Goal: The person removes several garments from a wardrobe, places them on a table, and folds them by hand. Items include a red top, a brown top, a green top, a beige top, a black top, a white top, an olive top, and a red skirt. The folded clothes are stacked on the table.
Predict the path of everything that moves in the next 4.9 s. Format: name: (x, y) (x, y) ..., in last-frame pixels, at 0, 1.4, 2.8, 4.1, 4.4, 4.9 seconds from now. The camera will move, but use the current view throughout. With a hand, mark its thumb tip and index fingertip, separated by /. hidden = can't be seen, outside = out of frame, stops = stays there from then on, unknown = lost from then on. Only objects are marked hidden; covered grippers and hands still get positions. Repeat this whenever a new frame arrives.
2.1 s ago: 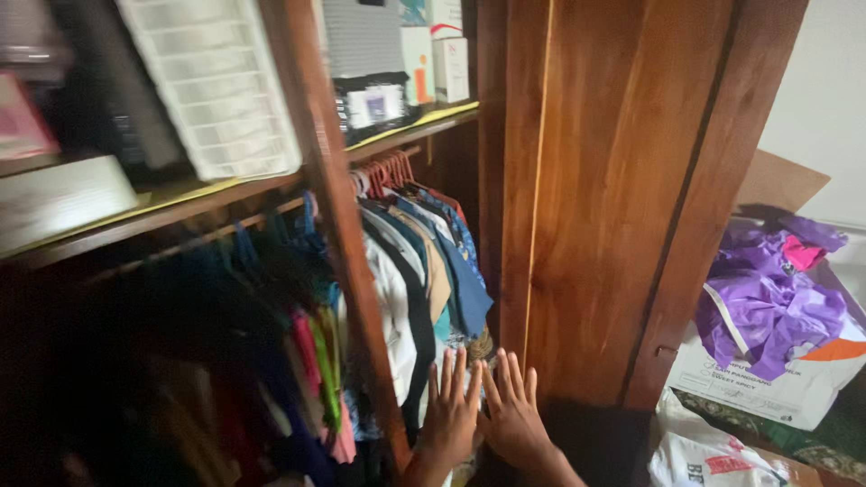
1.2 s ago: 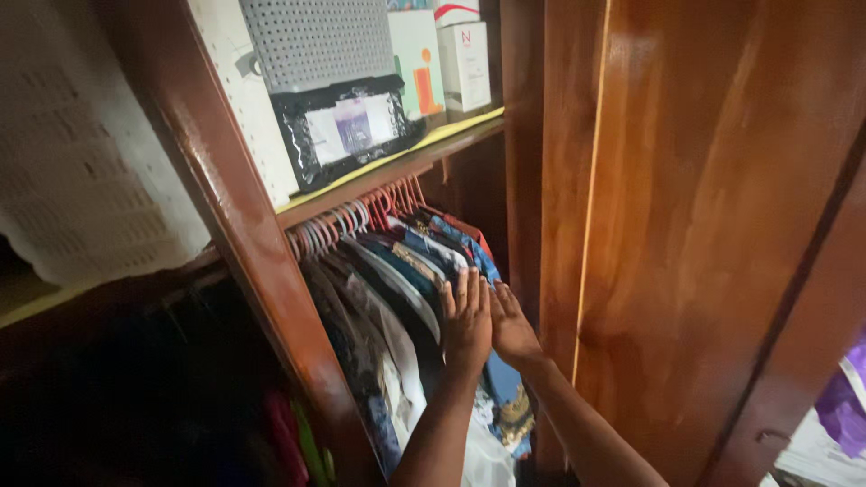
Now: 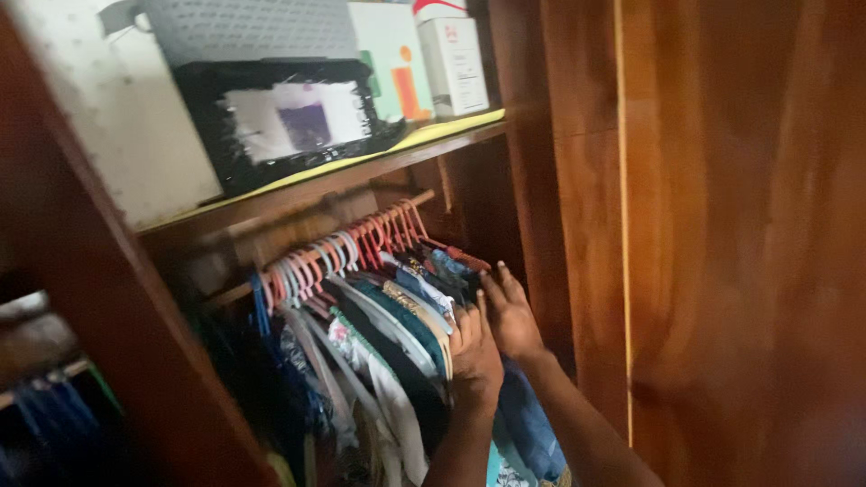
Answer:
red top on pink hanger: (471, 261) (447, 267) (488, 319) outside outside outside
left hand: (486, 333)/(476, 295) (459, 328)/(452, 329) (533, 374)/(507, 348) outside outside unknown
right hand: (484, 300)/(486, 275) (445, 275)/(462, 288) (534, 424)/(522, 402) outside outside unknown

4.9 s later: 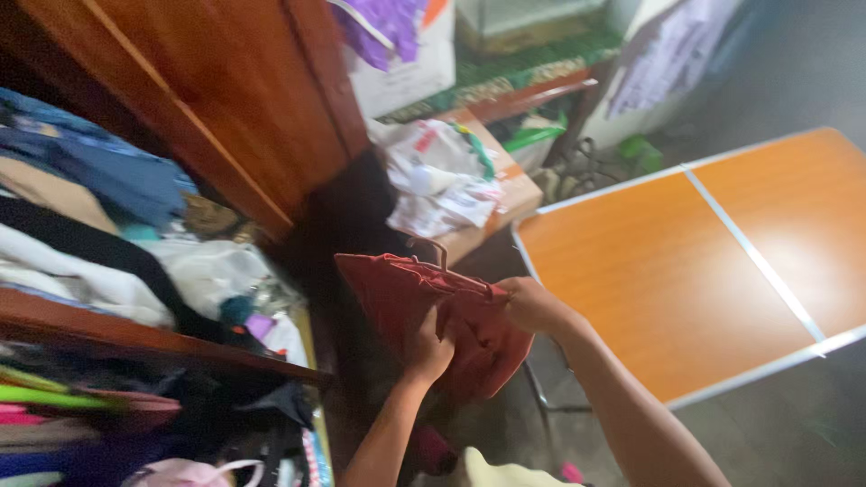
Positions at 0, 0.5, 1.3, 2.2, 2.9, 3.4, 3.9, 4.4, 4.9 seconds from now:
red top on pink hanger: (440, 318) (552, 319) (669, 318) (722, 325) outside (861, 254) (841, 217) (822, 234) (833, 234)
left hand: (451, 318)/(447, 295) (549, 313)/(538, 297) (641, 252)/(643, 254) (778, 279)/(766, 272) outside (857, 204)/(851, 200) (810, 155)/(793, 151) (774, 178)/(734, 176) (763, 192)/(748, 182)
right hand: (511, 304)/(484, 294) (680, 295)/(669, 297) (826, 293)/(809, 285) (848, 289)/(809, 283) outside outside outside (857, 165)/(858, 147) outside

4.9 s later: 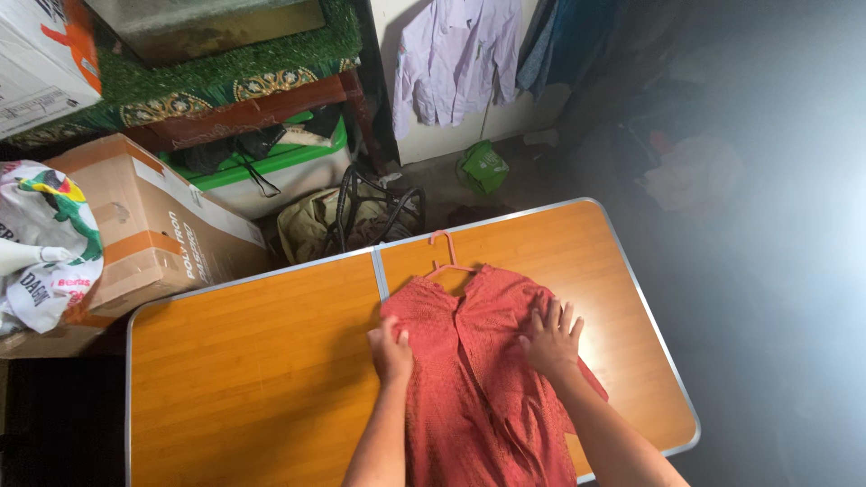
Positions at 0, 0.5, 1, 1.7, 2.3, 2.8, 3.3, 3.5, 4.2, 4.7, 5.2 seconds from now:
red top on pink hanger: (480, 379) (489, 375) (502, 379) (494, 392) (490, 401) (490, 401) (490, 401) (490, 401) hidden hidden hidden
left hand: (407, 329)/(394, 313) (408, 357)/(392, 352) (438, 396)/(424, 384) (406, 399)/(396, 384) outside/(374, 456) outside outside outside outside outside outside
right hand: (522, 337)/(538, 306) (468, 398)/(475, 335) (479, 410)/(483, 337) (481, 419)/(482, 347) outside/(384, 438) outside outside outside outside outside outside

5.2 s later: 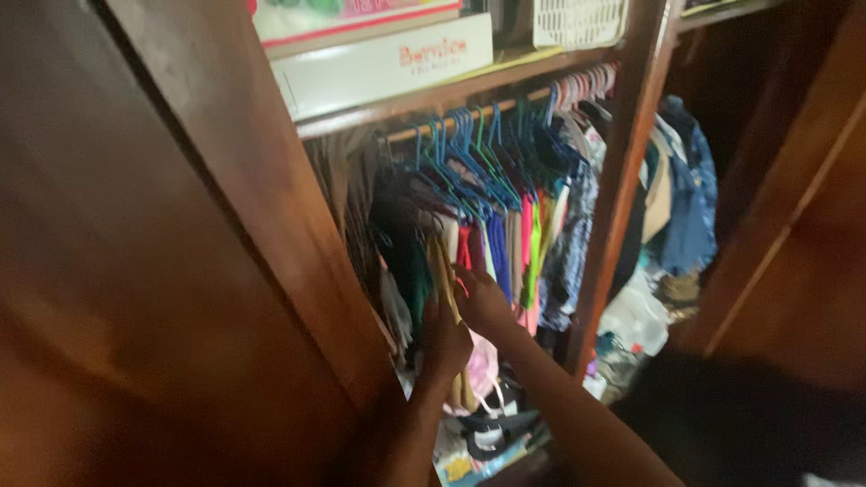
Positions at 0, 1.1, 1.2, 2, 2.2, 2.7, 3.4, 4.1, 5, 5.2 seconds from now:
brown garment on blue hanger: (448, 298) (448, 301) (452, 306) (455, 286) (467, 314) (489, 381) outside outside outside outside
left hand: (459, 321)/(451, 278) (444, 259)/(418, 231) (448, 260)/(421, 232) (456, 287)/(450, 269) (474, 317)/(461, 303) (502, 398)/(489, 374) (522, 453)/(517, 416) outside outside outside
right hand: (457, 287)/(455, 268) (419, 216)/(407, 217) (418, 215)/(406, 225) (468, 250)/(450, 261) (493, 282)/(477, 297) (551, 382)/(544, 393) outside outside outside outside

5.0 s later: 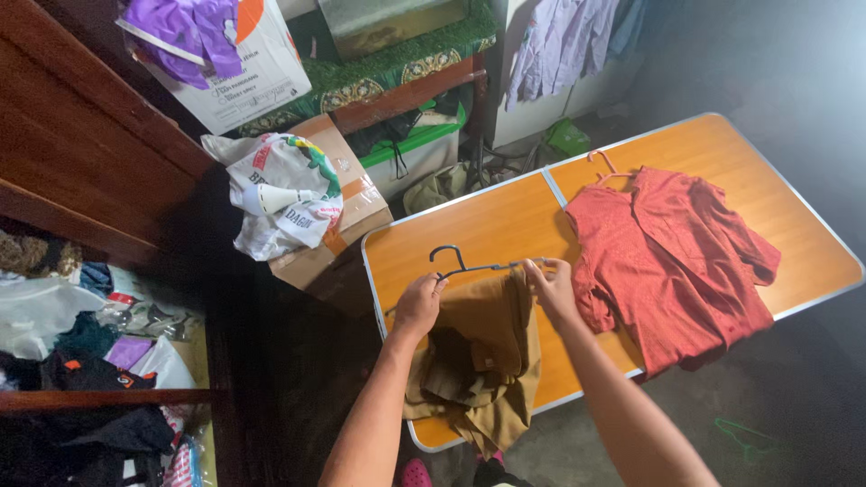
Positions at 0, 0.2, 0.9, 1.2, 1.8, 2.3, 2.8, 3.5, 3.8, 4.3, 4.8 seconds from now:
brown garment on blue hanger: (476, 352) (472, 346) (444, 335) (458, 334) (472, 304) (460, 300) stops
left hand: (444, 280)/(439, 282) (446, 274)/(439, 275) (403, 248)/(400, 255) (409, 239)/(402, 251) (421, 233)/(415, 216) (449, 265)/(424, 240) (429, 295)/(413, 271) (346, 449)/(304, 422) outside outside outside
right hand: (531, 268)/(545, 266) (502, 295)/(538, 268) (473, 352)/(470, 352) (481, 339)/(490, 346) (480, 371)/(463, 325) (442, 333)/(444, 295) (435, 339)/(433, 294) (344, 445)/(314, 412) outside outside outside

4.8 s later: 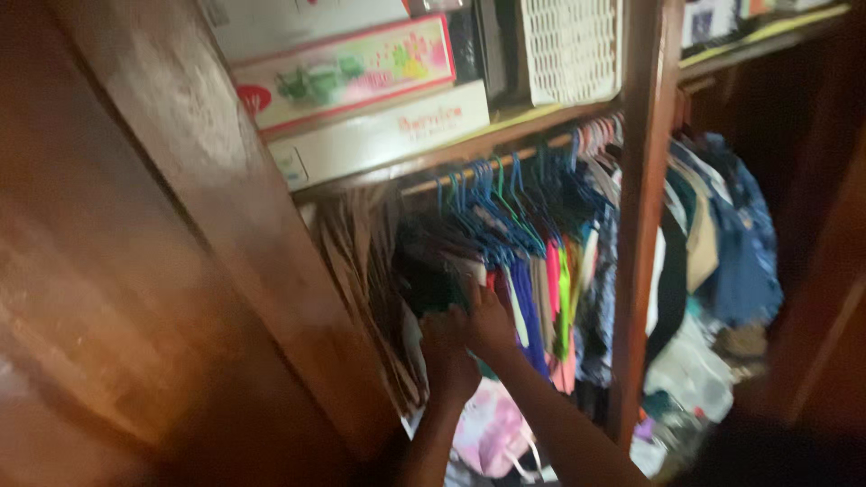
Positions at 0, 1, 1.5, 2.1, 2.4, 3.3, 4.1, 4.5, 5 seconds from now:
green garment on blue hanger: (440, 295) (443, 301) (483, 363) outside outside outside outside outside outside
left hand: (467, 348)/(452, 306) (469, 340)/(437, 296) (493, 402)/(477, 361) (544, 480)/(543, 447) outside outside outside outside outside
right hand: (456, 313)/(475, 280) (453, 277)/(442, 284) (518, 361)/(503, 364) outside outside outside outside outside outside

